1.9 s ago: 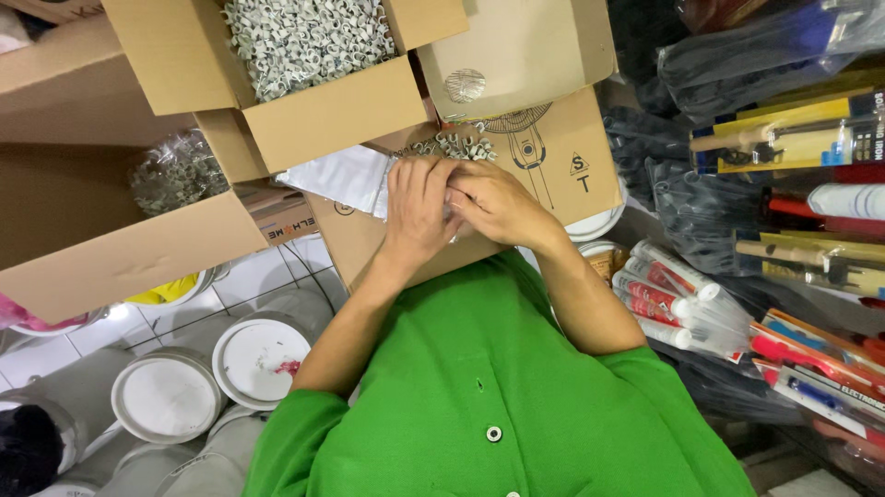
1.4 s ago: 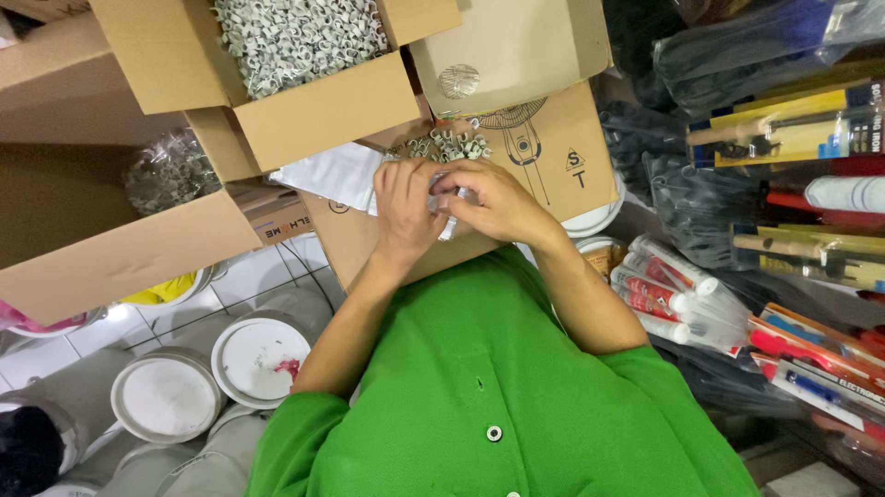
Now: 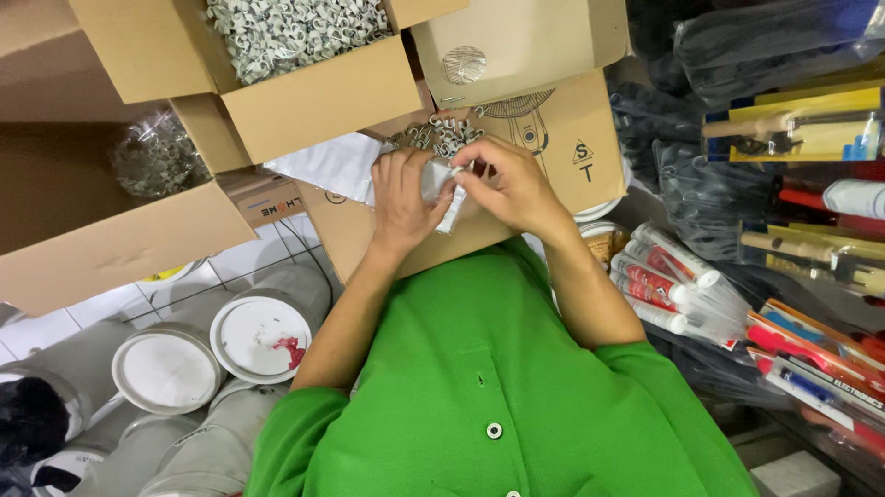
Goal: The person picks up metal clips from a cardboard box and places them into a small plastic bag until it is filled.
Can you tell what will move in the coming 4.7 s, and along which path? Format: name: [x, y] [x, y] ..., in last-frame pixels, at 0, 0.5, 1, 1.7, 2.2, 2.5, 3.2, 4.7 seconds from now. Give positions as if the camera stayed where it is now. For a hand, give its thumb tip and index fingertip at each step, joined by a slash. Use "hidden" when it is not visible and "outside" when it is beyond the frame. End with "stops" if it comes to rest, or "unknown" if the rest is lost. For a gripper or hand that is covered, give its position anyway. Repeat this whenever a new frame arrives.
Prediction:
small white clip: [459, 168] [461, 154] [476, 150] hidden hidden hidden hidden hidden
left hand: [451, 182]/[429, 152] [452, 183]/[414, 143] [457, 190]/[422, 144] [456, 192]/[425, 153] [452, 188]/[420, 147] [433, 180]/[431, 170] [434, 189]/[432, 166] [444, 186]/[440, 155]
right hand: [460, 179]/[461, 163] [460, 162]/[464, 152] [478, 155]/[479, 146] [445, 192]/[452, 152] [452, 185]/[461, 156] [450, 188]/[456, 166] [464, 193]/[443, 178] [449, 194]/[446, 176]

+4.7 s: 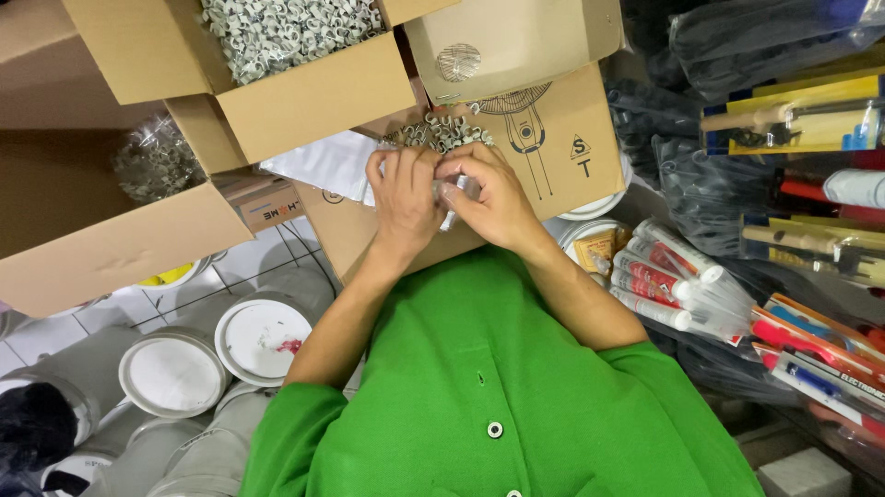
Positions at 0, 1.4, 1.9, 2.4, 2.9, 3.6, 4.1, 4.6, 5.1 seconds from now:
left hand: [441, 184]/[436, 152] [444, 212]/[441, 159] [447, 203]/[431, 149] [453, 213]/[447, 162] [448, 198]/[430, 156] [442, 185]/[415, 152] [454, 186]/[425, 152] [458, 191]/[434, 152] [431, 178]/[431, 154]
right hand: [445, 191]/[442, 173] [444, 213]/[436, 205] [442, 202]/[446, 182] [448, 212]/[444, 213] [447, 201]/[438, 183] [479, 149]/[475, 124] [493, 149]/[496, 135] [461, 185]/[449, 168] [496, 155]/[479, 122]

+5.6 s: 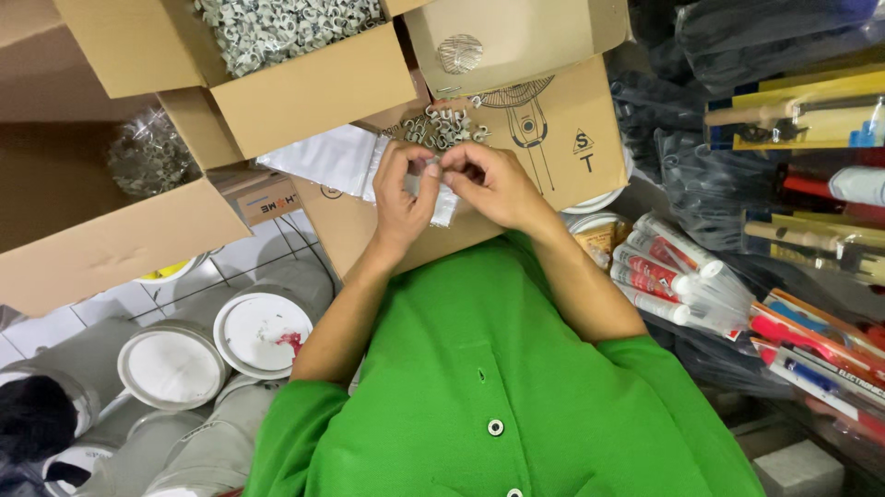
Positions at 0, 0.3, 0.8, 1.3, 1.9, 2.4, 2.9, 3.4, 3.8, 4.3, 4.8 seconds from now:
small clear plastic bag: [427, 177] [428, 175] [442, 166] [451, 174] [447, 172] [425, 182] [439, 183] [438, 182] [437, 181] [441, 181] [451, 185]
small white clip: hidden hidden hidden hidden hidden hidden [490, 141] [491, 146] [497, 139] [447, 172] [453, 166]
left hand: [433, 164]/[426, 156] [436, 165]/[427, 157] [448, 171]/[437, 154] [441, 166]/[441, 158] [436, 185]/[446, 167] [405, 205]/[412, 161] [421, 193]/[428, 154] [424, 182]/[434, 151] [427, 179]/[435, 149] [437, 182]/[447, 146] [444, 185]/[449, 146]
right hand: [450, 178]/[447, 167] [451, 176]/[454, 165] [461, 180]/[466, 173] [465, 176]/[473, 168] [476, 160]/[467, 153] [505, 152]/[496, 114] [490, 151]/[492, 134] [489, 155]/[488, 138] [492, 147]/[501, 134] [451, 177]/[453, 162] [455, 175]/[456, 156]

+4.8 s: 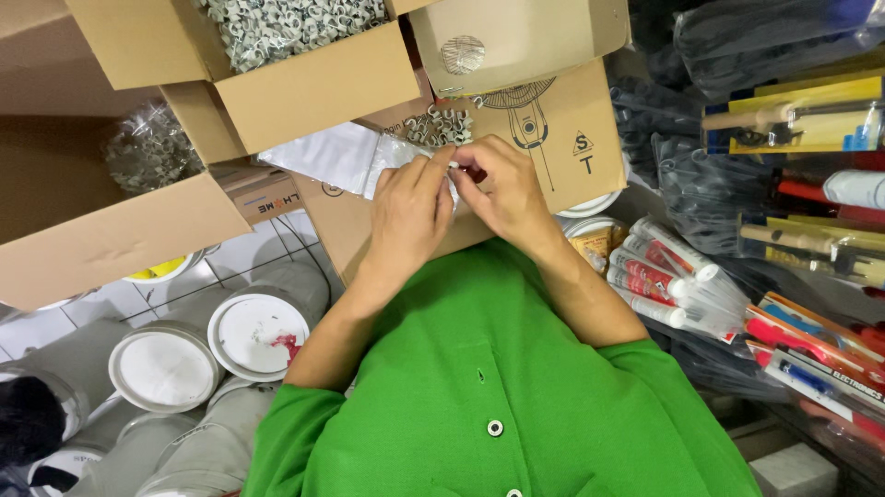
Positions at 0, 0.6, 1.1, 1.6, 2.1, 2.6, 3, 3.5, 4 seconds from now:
small white clip: hidden [479, 151] [474, 149] [468, 147] [462, 161] hidden hidden hidden hidden
right hand: [456, 174]/[456, 155] [504, 139]/[495, 118] [484, 150]/[488, 138] [474, 156]/[475, 142] [466, 171]/[476, 160] [461, 177]/[463, 165] [490, 128]/[479, 101] [474, 135]/[465, 113] [486, 137]/[487, 123]

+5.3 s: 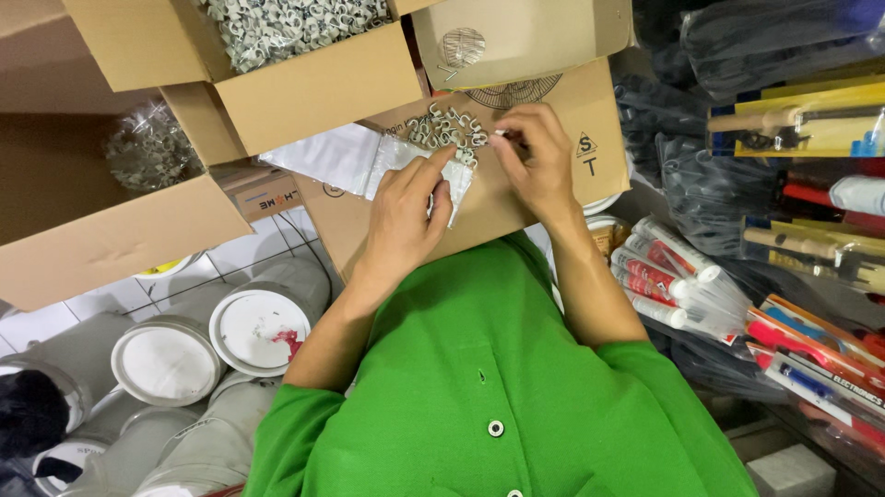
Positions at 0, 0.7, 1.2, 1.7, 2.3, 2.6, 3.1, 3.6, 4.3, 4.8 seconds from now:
small white clip: hidden hidden hidden [504, 146] [491, 141] [475, 141] [480, 139] [465, 175] [459, 174] hidden
left hand: [443, 187]/[451, 148] [449, 187]/[454, 138] [444, 188]/[452, 165] [433, 209]/[441, 158] [437, 207]/[443, 162] [437, 206]/[446, 162] [439, 193]/[452, 149] [449, 192]/[456, 142] [452, 193]/[461, 142] [430, 202]/[440, 146]
right hand: [492, 140]/[498, 125] [467, 171]/[465, 156] [475, 175]/[473, 166] [520, 160]/[516, 124] [489, 149]/[489, 133] [478, 150]/[476, 133] [481, 148]/[484, 136] [467, 183]/[467, 166] [462, 184]/[472, 167] [492, 147]/[493, 122]

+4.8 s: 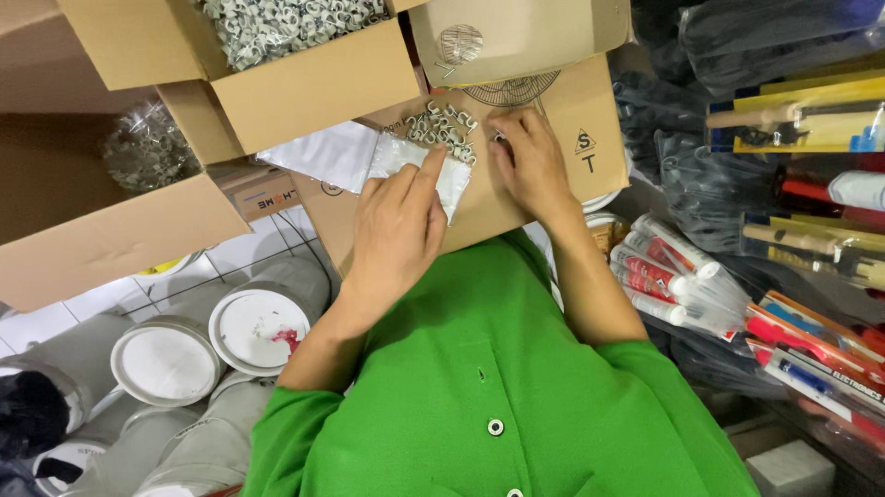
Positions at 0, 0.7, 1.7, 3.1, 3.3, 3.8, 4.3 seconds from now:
small white clip: [496, 137] [480, 129] [457, 174] hidden hidden hidden hidden
small white clip: hidden hidden hidden [480, 131] [485, 130] [455, 176] [454, 166]
left hand: [430, 202]/[441, 146] [443, 196]/[446, 141] [450, 191]/[446, 133] [445, 181]/[433, 153] [446, 180]/[435, 172] stops
right hand: [492, 147]/[493, 122] [482, 137]/[483, 123] [465, 183]/[456, 163] [485, 138]/[483, 121] [487, 138]/[488, 124] [463, 181]/[460, 167] [465, 172]/[462, 154]

